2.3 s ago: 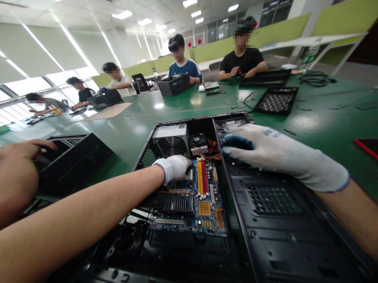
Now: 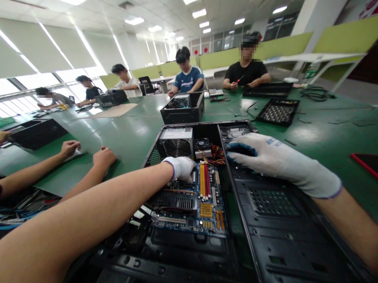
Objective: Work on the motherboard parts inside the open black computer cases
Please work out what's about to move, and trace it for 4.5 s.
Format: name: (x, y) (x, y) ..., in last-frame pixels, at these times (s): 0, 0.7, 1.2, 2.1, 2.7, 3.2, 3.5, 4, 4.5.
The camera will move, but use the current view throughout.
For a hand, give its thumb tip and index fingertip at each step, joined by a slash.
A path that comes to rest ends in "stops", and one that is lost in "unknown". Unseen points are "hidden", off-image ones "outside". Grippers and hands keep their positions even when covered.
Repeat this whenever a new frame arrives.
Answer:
large black computer case with blue motherboard: (208, 206) (208, 206) (200, 203) (133, 176) (75, 155) stops
black computer case with green motherboard: (183, 108) (183, 108) (183, 108) (183, 108) (183, 108) (182, 113) (183, 114) (184, 126) (185, 159)
left hand: (191, 184)/(192, 173) (192, 184)/(192, 173) (196, 174)/(194, 166) (71, 132)/(97, 144) (168, 201)/(169, 200) unknown
right hand: (230, 157)/(227, 151) (230, 157)/(228, 151) (261, 151)/(262, 135) (172, 155)/(175, 141) (168, 136)/(172, 128) (186, 117)/(188, 111) (188, 116)/(190, 111) (184, 130)/(193, 126) (188, 179)/(204, 178)

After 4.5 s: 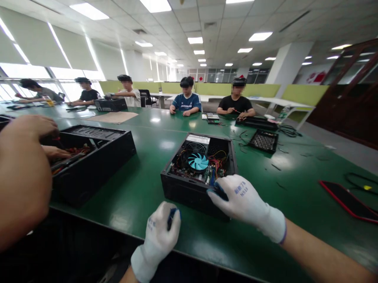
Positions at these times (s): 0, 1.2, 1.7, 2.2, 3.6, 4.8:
black computer case with green motherboard: (200, 173) (218, 216) (220, 218) (219, 217) (219, 215) (214, 216)
turquoise CPU cooler fan: (198, 162) (198, 162) (204, 190) (211, 186) (224, 174) (231, 174)
left hand: (175, 211)/(177, 211) (199, 246)/(192, 263) (198, 245)/(192, 262) (198, 245)/(192, 262) (198, 244)/(192, 261) (214, 202)/(211, 194)
right hand: (208, 191)/(219, 191) (240, 235)/(246, 228) (213, 198)/(216, 203) (222, 203)/(220, 202) (229, 181)/(230, 182) (225, 175)/(229, 172)

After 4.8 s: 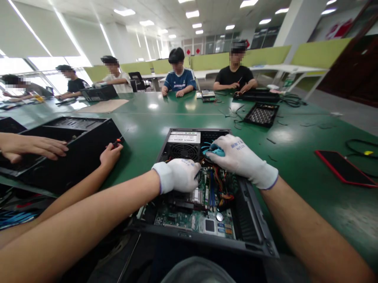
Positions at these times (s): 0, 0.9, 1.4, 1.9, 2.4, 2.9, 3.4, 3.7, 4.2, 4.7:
right hand: (207, 154)/(213, 150) (207, 155)/(212, 150) (207, 156)/(212, 152) (207, 156)/(212, 153) (207, 156)/(212, 153) (207, 156)/(212, 153) (207, 155)/(212, 153) (207, 156)/(212, 153) (207, 156)/(212, 153) (220, 150)/(223, 140)

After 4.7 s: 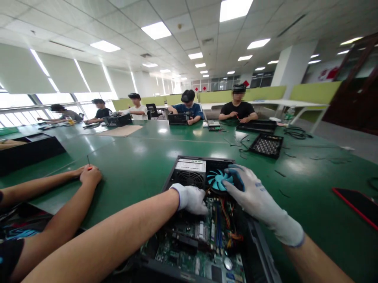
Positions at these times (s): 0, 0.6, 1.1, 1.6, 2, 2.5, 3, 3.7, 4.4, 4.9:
black computer case with green motherboard: (204, 224) (198, 217) (151, 201) (115, 190) (94, 171) stops
turquoise CPU cooler fan: (220, 181) (85, 157) (85, 157) (85, 157) (85, 157) (85, 157) (85, 157) hidden hidden hidden
black computer case with dark motherboard: (178, 119) (178, 119) (178, 119) (178, 119) (178, 119) (178, 119) (178, 119) (178, 119) (178, 119) (178, 146)
left hand: (207, 212)/(202, 200) (209, 212)/(203, 213) (158, 217)/(168, 214) (164, 219)/(166, 211) (180, 211)/(179, 210) (218, 199)/(214, 201) (218, 204)/(213, 205) (216, 204)/(213, 206) (187, 166)/(189, 162) (183, 150)/(181, 142)
right hand: (225, 182)/(228, 171) (242, 202)/(241, 184) (181, 176)/(184, 163) (152, 191)/(156, 182) (198, 195)/(200, 185) (218, 198)/(217, 188) stops

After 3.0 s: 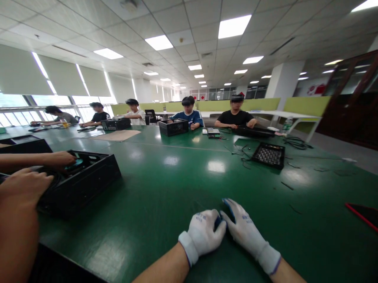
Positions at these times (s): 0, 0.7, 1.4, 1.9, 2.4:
black computer case with dark motherboard: (174, 127) (174, 127) (174, 127) (176, 152) (177, 155)
left hand: (224, 222)/(218, 223) (222, 222)/(219, 225) (188, 176)/(190, 171) (183, 158)/(181, 149) (185, 159)/(186, 155)

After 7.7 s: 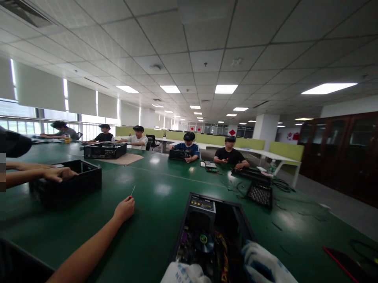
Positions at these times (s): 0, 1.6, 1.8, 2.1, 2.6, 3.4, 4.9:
black computer case with dark motherboard: (213, 240) (216, 245) (217, 246) (218, 251) (220, 268) (226, 274) (224, 271)
black round CPU cooler fan: (204, 241) (204, 241) (204, 241) (204, 241) (204, 241) hidden (229, 238)
left hand: (134, 202)/(139, 214) outside/(206, 271) (181, 231)/(181, 226) (186, 255)/(184, 255) outside outside outside
right hand: (246, 267)/(250, 273) (245, 269)/(251, 277) (247, 273)/(253, 280) outside outside unknown

